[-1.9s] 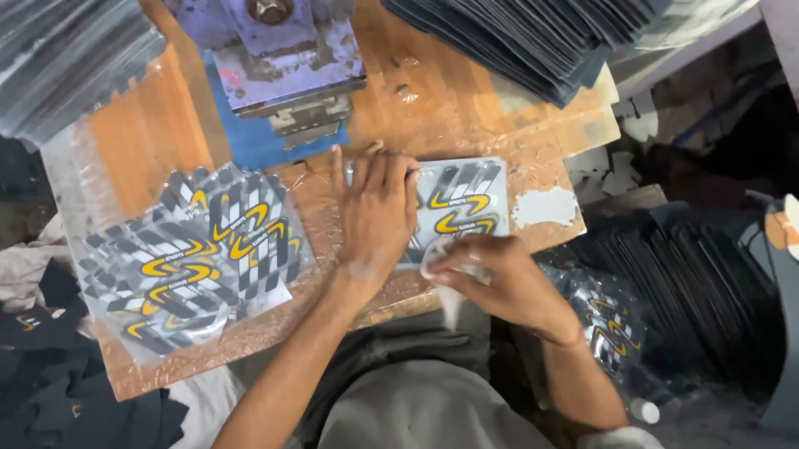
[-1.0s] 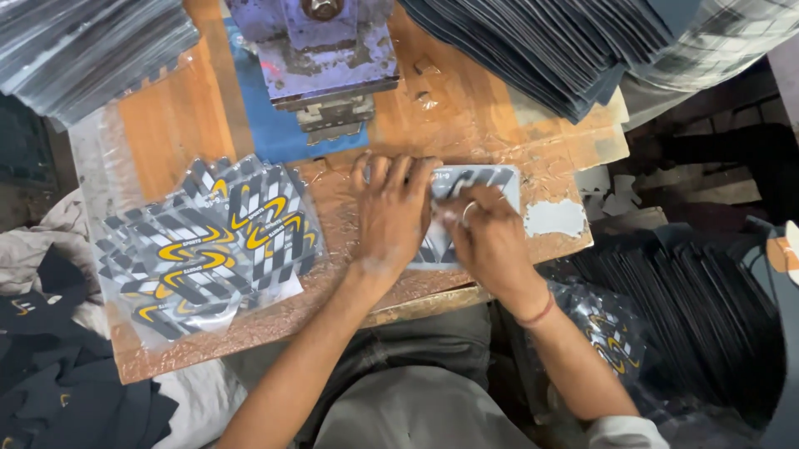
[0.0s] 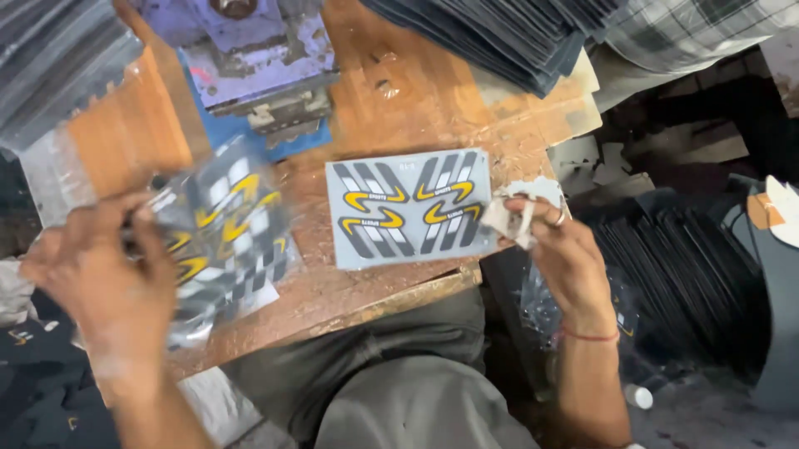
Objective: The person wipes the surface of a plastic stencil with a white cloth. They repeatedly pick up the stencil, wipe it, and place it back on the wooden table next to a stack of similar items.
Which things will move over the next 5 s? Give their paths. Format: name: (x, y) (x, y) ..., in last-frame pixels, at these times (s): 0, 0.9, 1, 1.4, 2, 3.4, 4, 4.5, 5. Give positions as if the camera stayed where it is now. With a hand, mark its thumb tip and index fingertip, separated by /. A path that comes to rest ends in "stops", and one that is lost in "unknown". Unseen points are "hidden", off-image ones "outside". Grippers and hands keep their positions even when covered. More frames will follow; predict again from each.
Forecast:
small white cloth: (511, 220) (423, 178) (421, 155) (475, 221) (535, 172) (548, 251) (397, 165) (416, 195) (481, 142)
yellow-logo plastic stencil sheet: (206, 237) (191, 248) (191, 248) (191, 248) (191, 248) (191, 248) hidden hidden hidden
yellow-logo plastic stencil sheet: (409, 208) (409, 208) (409, 208) (409, 208) (409, 208) (259, 356) (191, 287) stops
left hand: (163, 219)/(160, 206) (389, 177)/(387, 147) (389, 178)/(388, 146) (386, 181)/(389, 162) (385, 180)/(387, 166) (216, 338)/(237, 308) (388, 180)/(371, 145) (382, 177)/(383, 148) (385, 180)/(387, 162)
right hand: (536, 228)/(514, 210) (427, 191)/(411, 182) (430, 164)/(420, 154) (486, 218)/(491, 218) (524, 171)/(535, 170) (556, 254)/(554, 235) (428, 198)/(414, 171) (432, 213)/(404, 193) (471, 143)/(472, 127)

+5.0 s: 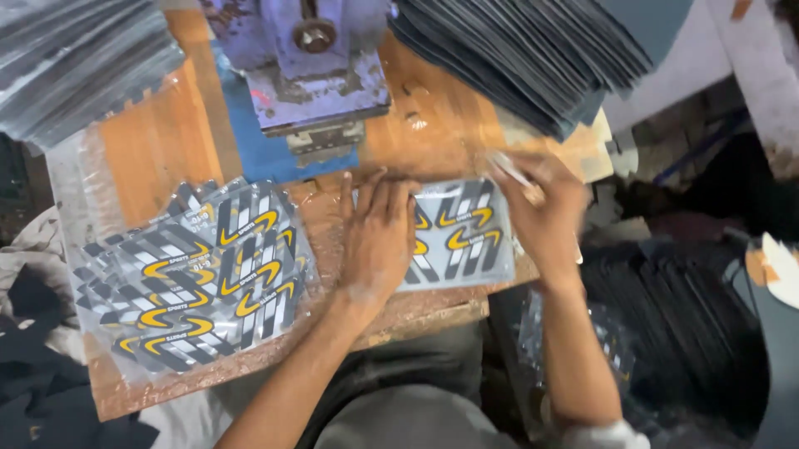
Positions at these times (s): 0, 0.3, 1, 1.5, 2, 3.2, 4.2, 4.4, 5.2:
small white cloth: (509, 172) (510, 271) (568, 248) (547, 256) (438, 244) (536, 212) (552, 167) (508, 168) (487, 206)
yellow-logo plastic stencil sheet: (433, 234) (433, 234) (432, 240) (259, 258) (217, 275) (217, 275) (217, 275) (217, 275) hidden
yellow-logo plastic stencil sheet: hidden hidden hidden (428, 235) (428, 235) (428, 235) (441, 264) (431, 303) (208, 274)
left hand: (412, 200)/(415, 184) (411, 208)/(415, 178) (441, 214)/(423, 212) (220, 216)/(208, 226) (412, 212)/(390, 167) (409, 222)/(413, 199) (434, 264)/(439, 238) (426, 297)/(437, 285) (362, 214)/(342, 154)
right hand: (500, 172)/(502, 156) (506, 269)/(503, 248) (562, 246)/(562, 240) (545, 259)/(542, 248) (445, 252)/(434, 231) (520, 214)/(527, 202) (576, 157)/(563, 147) (509, 169)/(503, 164) (495, 206)/(485, 200)

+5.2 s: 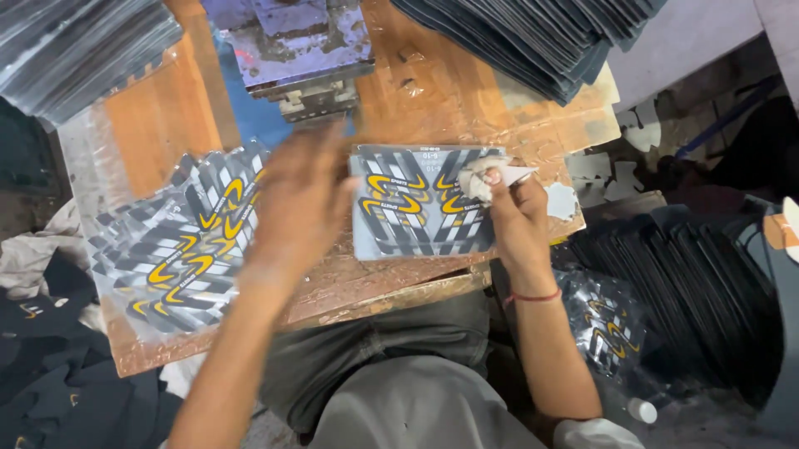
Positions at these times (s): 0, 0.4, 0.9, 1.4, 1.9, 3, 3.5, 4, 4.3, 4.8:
small white cloth: (487, 177) (451, 203) (520, 154) (522, 171) (568, 247) (434, 215) (549, 203) (530, 232) (479, 235) (504, 196)
yellow-logo plastic stencil sheet: (427, 200) (427, 200) (427, 200) (427, 200) (239, 238) (224, 230) (224, 230) hidden hidden hidden
yellow-logo plastic stencil sheet: hidden hidden hidden hidden (426, 202) (426, 202) (426, 202) (231, 227) stops
left hand: (357, 181)/(335, 119) (414, 164)/(404, 136) (408, 163)/(402, 146) (409, 163)/(406, 148) (231, 208)/(229, 178) (419, 175)/(413, 154) (427, 171)/(415, 163) (275, 192)/(254, 167) (427, 176)/(407, 138) (410, 174)/(413, 146)
right hand: (494, 176)/(485, 171) (456, 196)/(451, 183) (500, 151)/(509, 140) (517, 173)/(518, 163) (563, 246)/(567, 235) (442, 219)/(440, 205) (546, 195)/(551, 189) (526, 234)/(529, 221) (485, 244)/(480, 219) (492, 204)/(488, 198)

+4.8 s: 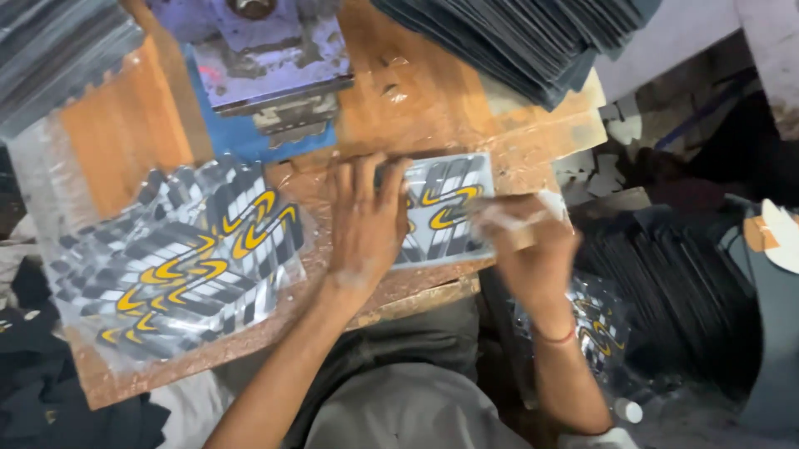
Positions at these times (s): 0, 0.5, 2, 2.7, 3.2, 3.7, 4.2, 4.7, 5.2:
small white cloth: (502, 217) (532, 172) (519, 197) (548, 215) (568, 260) (505, 230) (444, 155) (477, 250) (563, 238)
yellow-logo plastic stencil sheet: hidden hidden (418, 215) (439, 216) (228, 267) (191, 268) stops
yellow-logo plastic stencil sheet: hidden hidden hidden hidden (415, 224) (415, 224) (415, 224) (415, 224) (416, 193)
left hand: (404, 193)/(407, 165) (408, 196)/(399, 186) (400, 189)/(399, 166) (397, 210)/(403, 191) (186, 237)/(184, 223) (390, 193)/(362, 145) (397, 194)/(392, 170) (398, 198)/(397, 185) (366, 191)/(359, 185)
right hand: (489, 225)/(486, 219) (519, 160)/(529, 153) (499, 190)/(510, 187) (566, 217)/(573, 223) (567, 256)/(577, 260) (502, 231)/(507, 218) (448, 173)/(451, 161) (481, 250)/(482, 233) (562, 228)/(566, 231)

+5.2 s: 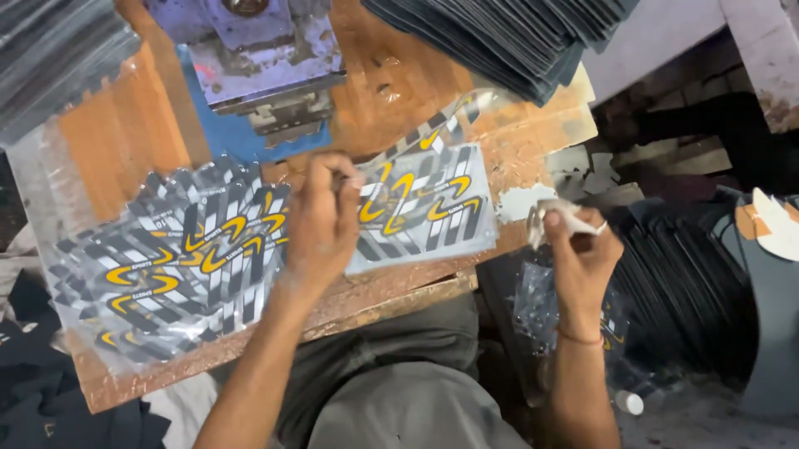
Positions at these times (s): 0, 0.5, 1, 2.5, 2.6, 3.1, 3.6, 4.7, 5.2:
small white cloth: (554, 221) (498, 224) (450, 147) (515, 231) (483, 225) (503, 157) (424, 153) (520, 233) (538, 235)
yellow-logo plastic stencil sheet: (406, 175) (199, 254) (193, 250) hidden hidden hidden hidden hidden hidden
yellow-logo plastic stencil sheet: (417, 212) (417, 212) (417, 212) (217, 239) (207, 246) (207, 246) (207, 246) (207, 246) hidden
yellow-logo plastic stencil sheet: hidden hidden hidden (406, 197) (406, 197) (406, 197) (406, 197) (383, 265) (188, 252)
left hand: (357, 177)/(349, 171) (227, 216)/(198, 171) (389, 174)/(387, 144) (247, 208)/(228, 165) (336, 187)/(312, 138) (390, 167)/(388, 139) (388, 172)/(382, 155) (360, 248)/(362, 233) (156, 230)/(151, 184)
right hand: (553, 211)/(557, 214) (494, 226)/(500, 211) (427, 179)/(421, 160) (513, 231)/(521, 220) (485, 226)/(490, 211) (504, 159)/(512, 156) (432, 168)/(436, 161) (518, 232)/(526, 230) (537, 236)/(542, 233)

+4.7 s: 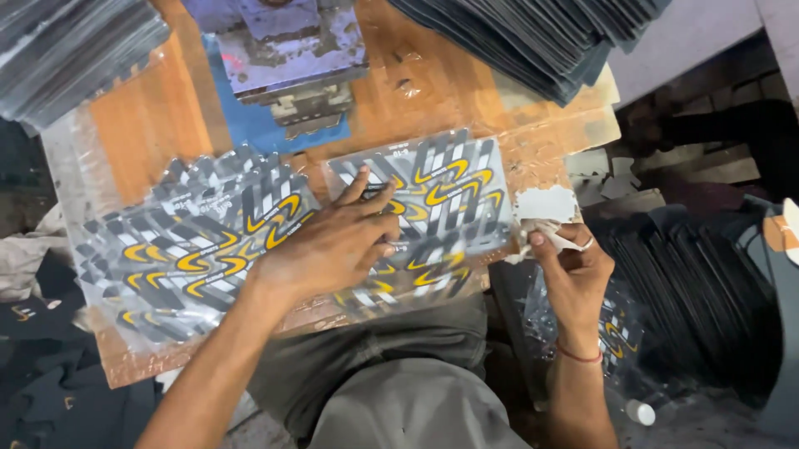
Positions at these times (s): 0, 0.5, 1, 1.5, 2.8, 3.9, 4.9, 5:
small white cloth: (539, 237) (558, 240) (435, 178) (449, 116) (510, 227) (505, 171) (431, 198) (431, 190)
yellow-logo plastic stencil sheet: (399, 262) (212, 239) (198, 238) (198, 238) hidden hidden hidden hidden
left hand: (378, 244)/(380, 229) (185, 216)/(183, 171) (390, 154)/(389, 136) (389, 165)/(389, 146) (360, 187)/(345, 132) (411, 171)/(414, 154) (407, 167)/(384, 125) (406, 166)/(392, 128)
right hand: (538, 236)/(545, 234) (557, 241)/(562, 238) (441, 187)/(434, 164) (459, 131)/(458, 117) (506, 229)/(509, 215) (507, 179)/(510, 165) (444, 207)/(437, 184) (442, 201)/(440, 185)

